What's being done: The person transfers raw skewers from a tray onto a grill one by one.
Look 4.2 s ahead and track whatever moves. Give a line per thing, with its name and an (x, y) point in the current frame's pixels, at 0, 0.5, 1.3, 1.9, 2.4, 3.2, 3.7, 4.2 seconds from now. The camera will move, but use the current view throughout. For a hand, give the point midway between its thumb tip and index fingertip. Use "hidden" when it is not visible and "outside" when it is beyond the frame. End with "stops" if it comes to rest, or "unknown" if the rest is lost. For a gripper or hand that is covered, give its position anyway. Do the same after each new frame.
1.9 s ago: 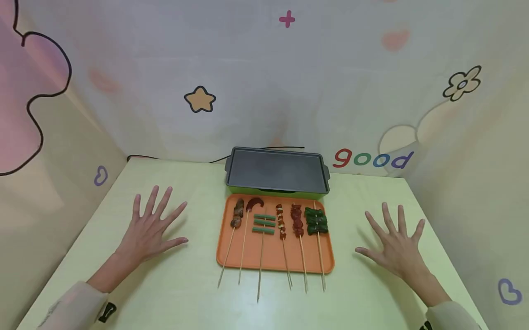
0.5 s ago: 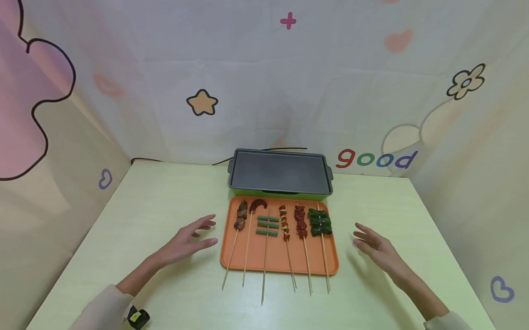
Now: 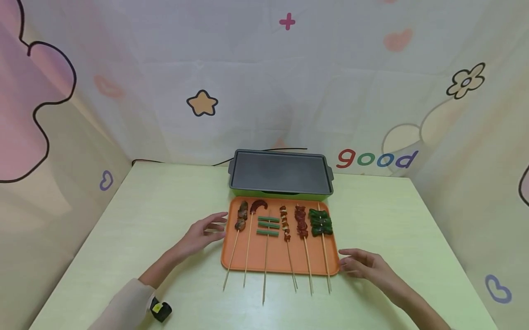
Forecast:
green pepper skewer: (322, 227) (322, 227) (321, 226) (321, 226) (330, 225) (345, 199) (343, 173) (320, 172)
right hand: (339, 248) (332, 269) (327, 276) (327, 275) (335, 277) (342, 234) (341, 216) (328, 213)

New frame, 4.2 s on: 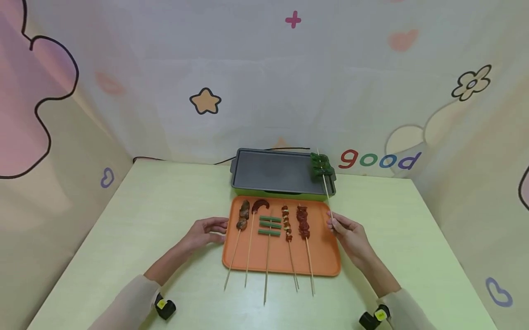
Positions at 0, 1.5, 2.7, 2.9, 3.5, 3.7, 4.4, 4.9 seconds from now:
red meat skewer: (305, 232) (305, 232) (305, 232) (304, 230) (304, 230) (304, 228) (299, 223) (294, 202)
right hand: (330, 213) (324, 230) (316, 275) (313, 276) (312, 278) (315, 278) (317, 279) (305, 255)

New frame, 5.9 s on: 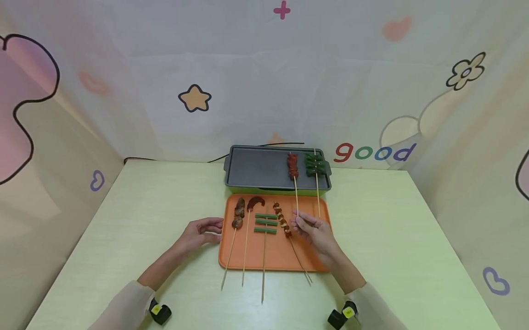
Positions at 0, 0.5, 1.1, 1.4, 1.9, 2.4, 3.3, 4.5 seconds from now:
thin red and yellow meat skewer: (285, 228) (285, 228) (285, 228) (285, 228) (285, 228) (285, 229) (286, 228) (282, 214)
right hand: (295, 211) (297, 209) (301, 217) (306, 236) (319, 262) (305, 274) (292, 275) (292, 265)

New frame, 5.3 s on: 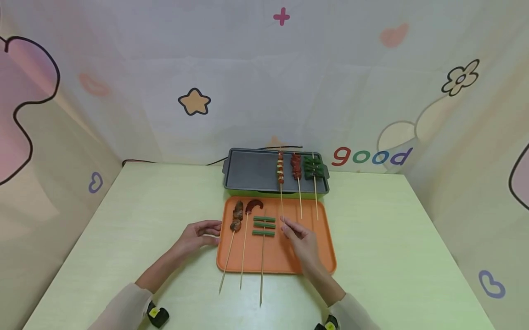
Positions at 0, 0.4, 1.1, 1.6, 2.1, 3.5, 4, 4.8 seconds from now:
left hand: (227, 226) (227, 226) (227, 226) (227, 227) (227, 227) (227, 227) (221, 250) (230, 270)
right hand: (284, 218) (282, 209) (284, 206) (285, 209) (287, 229) (330, 229) stops

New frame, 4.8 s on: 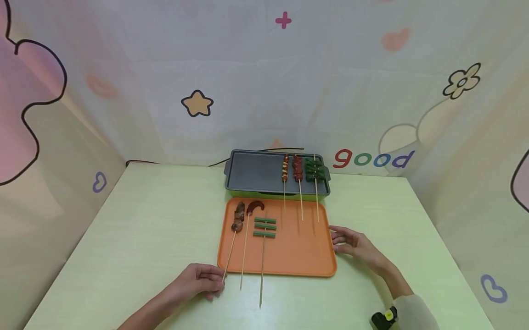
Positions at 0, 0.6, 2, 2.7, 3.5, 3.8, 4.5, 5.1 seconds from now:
brown meat chunk skewer: (238, 225) (231, 222) (230, 170) (239, 173) stops
left hand: (231, 271) (233, 271) (231, 218) (240, 211) (235, 216) (238, 237) (248, 271) (251, 272)

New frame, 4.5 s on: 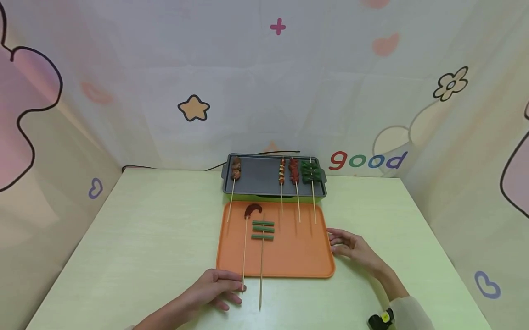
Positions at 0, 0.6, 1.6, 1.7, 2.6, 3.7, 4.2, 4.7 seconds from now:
curved dark red sausage skewer: (248, 212) (248, 212) (260, 202) (261, 196) (254, 169) (247, 165) stops
left hand: (247, 274) (250, 275) (247, 272) (249, 268) (259, 229) (252, 214) (252, 217) (251, 248)

